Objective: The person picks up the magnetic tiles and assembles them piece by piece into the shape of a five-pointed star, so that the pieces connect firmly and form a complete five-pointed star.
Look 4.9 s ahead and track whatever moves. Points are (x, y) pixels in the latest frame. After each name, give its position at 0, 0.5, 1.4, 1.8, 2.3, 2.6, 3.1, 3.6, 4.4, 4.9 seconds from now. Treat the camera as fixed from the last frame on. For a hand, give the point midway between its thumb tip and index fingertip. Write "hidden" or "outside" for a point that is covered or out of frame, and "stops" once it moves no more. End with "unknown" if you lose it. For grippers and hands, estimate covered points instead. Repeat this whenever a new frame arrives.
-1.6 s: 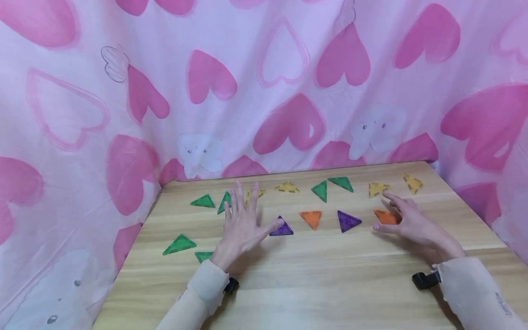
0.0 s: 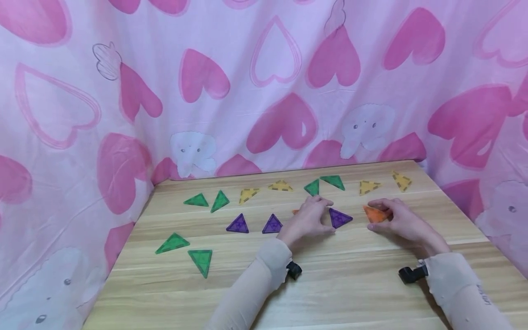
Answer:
orange triangle tile: (375, 215) (373, 217) (360, 218) (355, 218) (354, 219) (352, 217) (349, 218) stops
orange triangle tile: (295, 213) (295, 213) (295, 213) (295, 213) (295, 213) (295, 213) (303, 221) (304, 223) (312, 226) (314, 224)
left hand: (337, 218) (339, 221) (342, 220) (342, 219) (341, 218) (334, 209) (306, 215) (305, 223) (312, 224) (314, 223)
right hand: (372, 217) (368, 218) (353, 220) (351, 220) (351, 219) (349, 219) (346, 218) (346, 218) (344, 217) (350, 216)

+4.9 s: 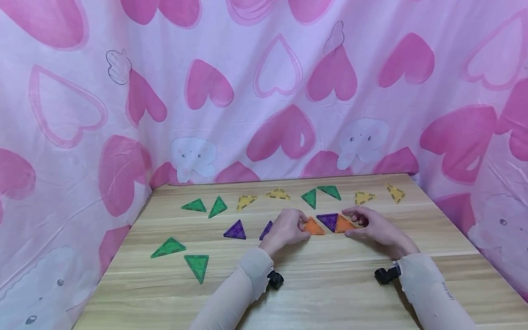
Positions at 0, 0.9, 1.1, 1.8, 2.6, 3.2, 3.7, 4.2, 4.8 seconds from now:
purple triangle tile: (266, 231) (266, 231) (266, 231) (266, 231) (273, 235) (280, 251) (289, 253) (306, 254) (321, 254)
left hand: (310, 230) (314, 230) (312, 229) (282, 223) (270, 236) (274, 250) (283, 254) (300, 256) (315, 256)

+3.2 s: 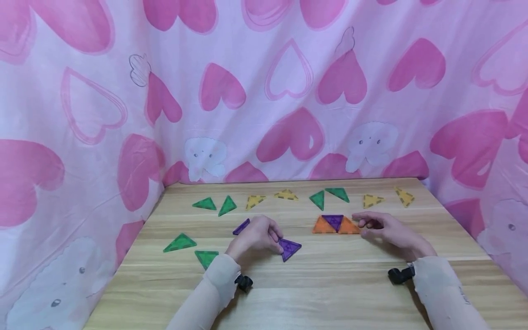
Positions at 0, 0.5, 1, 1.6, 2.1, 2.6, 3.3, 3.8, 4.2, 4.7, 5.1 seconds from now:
purple triangle tile: (289, 248) (297, 250) (314, 252) (328, 252) (346, 250) (352, 246) (352, 241) stops
left hand: (282, 248) (291, 253) (307, 255) (323, 256) (339, 253) (347, 250) (342, 243) (287, 225) (248, 229) stops

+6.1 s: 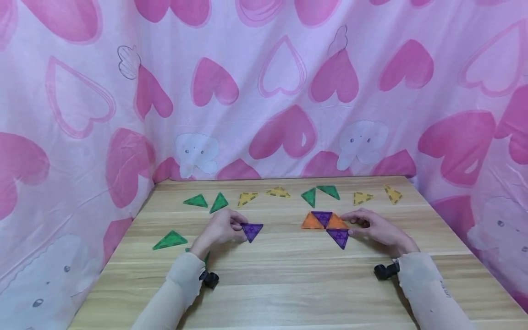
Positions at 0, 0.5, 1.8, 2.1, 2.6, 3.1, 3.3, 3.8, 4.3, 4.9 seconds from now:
orange triangle tile: (337, 223) (330, 223) (315, 224) stops
purple triangle tile: (323, 217) (317, 218) (302, 219) stops
orange triangle tile: (312, 223) (306, 223) (290, 224) stops
purple triangle tile: (339, 237) (333, 237) (318, 238) stops
purple triangle tile: (252, 231) (263, 236) (292, 238) stops
left hand: (247, 233) (260, 238) (290, 233) (289, 233) (288, 233) (289, 232) (289, 232) (294, 224) (328, 210) (369, 207)
right hand: (347, 227) (342, 227) (326, 228) (327, 228) (364, 211) (403, 201) (403, 199) (396, 203) stops

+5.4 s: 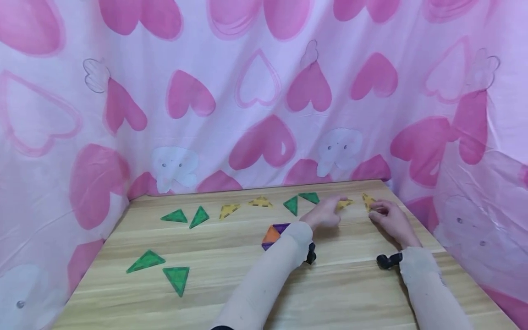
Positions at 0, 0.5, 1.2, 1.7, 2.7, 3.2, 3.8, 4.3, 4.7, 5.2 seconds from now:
yellow triangle tile: (369, 202) (368, 202) (367, 206) (366, 215) (362, 215) (362, 213) (362, 212) (359, 213) (363, 213) (363, 213)
yellow triangle tile: (344, 204) (343, 203) (344, 215) (345, 215) (351, 214) (352, 211) stops
left hand: (347, 210) (343, 215) (344, 217) (348, 218) (351, 213) (327, 198) (278, 213) stops
right hand: (373, 210) (372, 211) (371, 211) (364, 214) (357, 217) (362, 215) (363, 214) (362, 201) (331, 199) (320, 198)

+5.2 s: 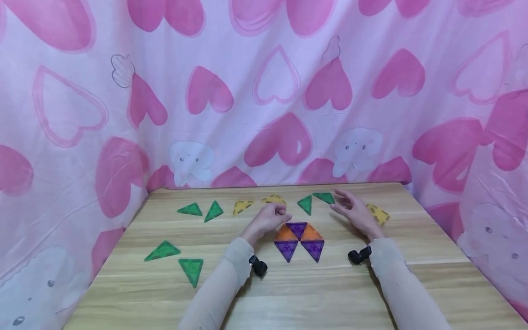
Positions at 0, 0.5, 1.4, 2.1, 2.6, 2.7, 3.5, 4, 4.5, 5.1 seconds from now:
green triangle tile: (326, 197) (326, 198) (324, 205) (322, 206) (323, 207) (323, 206) (326, 207) (324, 206) (322, 210) (322, 210)
left hand: (290, 213) (300, 204) (305, 204) (306, 210) (310, 211) (310, 211) (312, 211) (288, 201) (249, 203) (246, 208)
right hand: (336, 199) (333, 204) (332, 207) (326, 209) (326, 211) (326, 211) (329, 210) (335, 198) (334, 195) (307, 192)

